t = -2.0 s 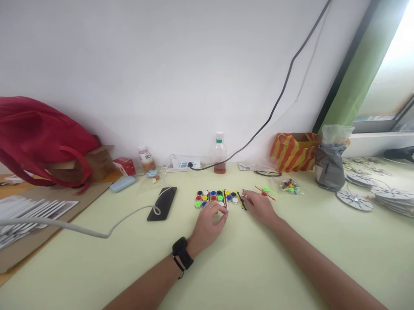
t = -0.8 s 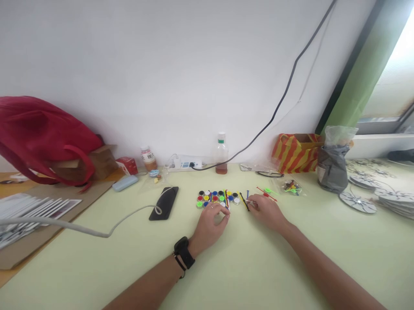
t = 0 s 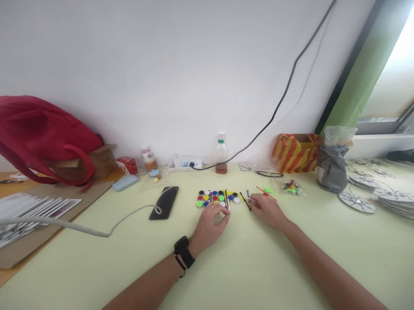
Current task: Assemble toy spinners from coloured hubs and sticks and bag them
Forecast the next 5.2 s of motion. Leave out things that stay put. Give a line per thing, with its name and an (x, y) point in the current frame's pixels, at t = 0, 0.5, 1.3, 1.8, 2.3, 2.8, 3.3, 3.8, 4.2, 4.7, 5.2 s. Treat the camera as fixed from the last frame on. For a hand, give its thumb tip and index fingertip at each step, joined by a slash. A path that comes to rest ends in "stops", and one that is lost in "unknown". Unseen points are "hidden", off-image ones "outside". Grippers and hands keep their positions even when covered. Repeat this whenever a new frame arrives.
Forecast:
white spinner stick: hidden hidden hidden (257, 201) (257, 195) (248, 201) (236, 208) (238, 205) (233, 207) (229, 211) (227, 210)
white spinner hub: (237, 200) (237, 200) (237, 200) (237, 200) (237, 200) (237, 200) (235, 207) (226, 205) stops
left hand: (227, 216)/(231, 217) (227, 216)/(231, 218) (227, 216)/(231, 218) (227, 217)/(230, 219) (227, 216)/(230, 218) (227, 216)/(230, 218) (232, 214)/(232, 205) (227, 206)/(228, 203) (231, 213)/(230, 205) (232, 213)/(232, 205) (229, 211)/(231, 204)
right hand: (253, 205)/(251, 206) (250, 207)/(250, 207) (254, 203)/(254, 207) (256, 202)/(253, 204) (256, 196)/(254, 199) (246, 208)/(239, 198) (238, 211)/(237, 212) (240, 204)/(234, 209) (240, 203)/(237, 202) (234, 208)/(234, 207) (236, 208)/(233, 211)

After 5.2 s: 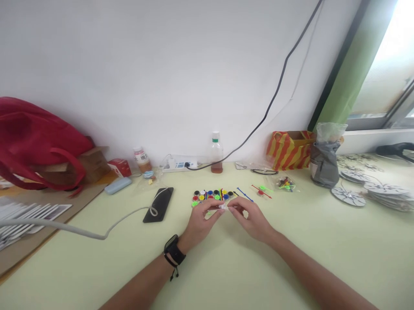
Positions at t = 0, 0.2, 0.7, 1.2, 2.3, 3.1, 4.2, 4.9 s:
white spinner stick: (221, 210) (222, 209) (224, 211) (228, 215) (227, 210) (266, 176) (258, 193) (258, 193)
white spinner hub: (223, 207) (224, 206) (225, 210) (226, 212) (225, 211) (265, 176) (259, 193) (259, 193)
left hand: (224, 211)/(225, 204) (223, 212)/(226, 205) (225, 214)/(225, 211) (226, 215)/(227, 209) (225, 212)/(224, 207) (226, 218)/(229, 213) (227, 221)/(231, 219) (226, 221)/(230, 218)
right hand: (230, 208)/(227, 211) (230, 206)/(228, 208) (229, 207)/(231, 207) (233, 203)/(231, 197) (228, 210)/(228, 213) (267, 182)/(267, 185) (244, 202)/(238, 201) (251, 198)/(249, 201)

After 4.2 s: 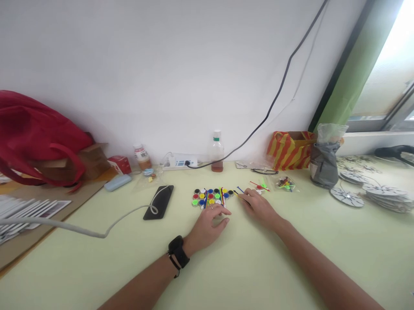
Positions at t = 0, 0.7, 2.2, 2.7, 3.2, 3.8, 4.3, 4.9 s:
blue spinner stick: (241, 190) (244, 195) (235, 198) (235, 196) (235, 196) (232, 216) (235, 200) (229, 209)
blue spinner hub: (226, 195) (226, 195) (226, 195) (226, 195) (226, 195) (226, 219) (221, 208) (223, 207)
left hand: (228, 219)/(232, 217) (227, 219)/(231, 216) (227, 219)/(231, 217) (229, 224)/(235, 219) (233, 227)/(236, 213) (230, 224)/(233, 212) (227, 213)/(225, 207) (229, 214)/(228, 205)
right hand: (245, 201)/(238, 200) (251, 196)/(250, 199) (242, 202)/(234, 201) (239, 199)/(231, 198) (240, 199)/(232, 198) (241, 215)/(239, 217) (237, 199)/(237, 204) (229, 211)/(229, 209)

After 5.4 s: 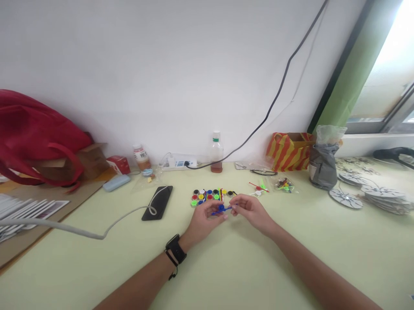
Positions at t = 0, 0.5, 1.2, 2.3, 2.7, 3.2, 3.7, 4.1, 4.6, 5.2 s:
blue spinner stick: (223, 211) (219, 209) (224, 219) (228, 213) (229, 210) (253, 181) (260, 202) (256, 195) (264, 196) (264, 196)
blue spinner hub: (221, 208) (222, 207) (225, 216) (225, 209) (226, 209) (253, 184) (262, 204) (257, 195) hidden hidden
left hand: (229, 217)/(226, 205) (226, 212)/(225, 205) (228, 221)/(227, 218) (225, 213)/(224, 207) (226, 214)/(224, 207) (226, 214)/(227, 208) (228, 217)/(229, 216) (228, 219)/(229, 220) (228, 221)/(230, 223) (229, 222)/(231, 224)
right hand: (232, 206)/(230, 206) (230, 210)/(229, 209) (231, 211)/(230, 211) (235, 201)/(248, 224) (230, 210)/(228, 212) (253, 187)/(253, 187) (265, 204)/(265, 207) (253, 195)/(249, 192) (248, 200)/(243, 201) (249, 200)/(244, 198)

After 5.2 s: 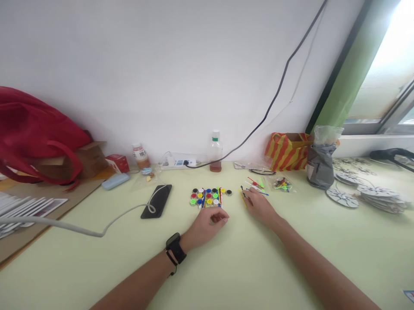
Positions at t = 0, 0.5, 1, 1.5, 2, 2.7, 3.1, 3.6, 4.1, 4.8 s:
black spinner stick: (244, 193) (243, 194) (236, 191) (237, 190) (229, 192) (229, 192) (237, 190) (240, 194) (231, 218) hidden
black spinner hub: (229, 191) (229, 191) (229, 191) (229, 191) (233, 192) (233, 192) (234, 192) (234, 193) (227, 224) (222, 210)
left hand: (227, 220)/(229, 222) (227, 220)/(229, 222) (227, 220)/(229, 223) (227, 221)/(229, 223) (228, 222)/(230, 224) (228, 223)/(230, 225) (228, 223)/(230, 225) (228, 222)/(230, 225) (231, 227)/(232, 218) (231, 220)/(225, 208)
right hand: (247, 198)/(242, 197) (250, 193)/(247, 195) (243, 195)/(240, 197) (246, 196)/(242, 196) (241, 202)/(230, 199) (241, 203)/(229, 200) (245, 199)/(237, 197) (248, 199)/(245, 202) (242, 213)/(247, 219) (232, 204)/(233, 212)

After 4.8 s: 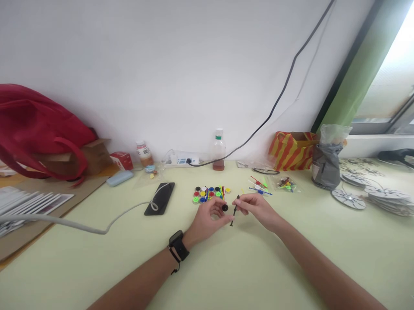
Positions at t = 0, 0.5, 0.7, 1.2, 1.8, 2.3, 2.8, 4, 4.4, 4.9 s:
black spinner stick: (235, 210) (229, 213) (228, 214) (226, 207) (223, 209) (223, 209) (222, 213) (232, 211) (230, 208) (232, 206)
left hand: (234, 218)/(228, 206) (233, 217)/(232, 212) (233, 215)/(231, 212) (227, 208)/(221, 205) (229, 212)/(226, 204) stops
right hand: (235, 202)/(236, 210) (230, 211)/(232, 217) (229, 212)/(228, 215) (230, 211)/(227, 209) (232, 208)/(228, 214) (232, 208)/(228, 213) (234, 206)/(231, 202) (238, 198)/(234, 185) (238, 198)/(247, 219) (231, 207)/(230, 210)

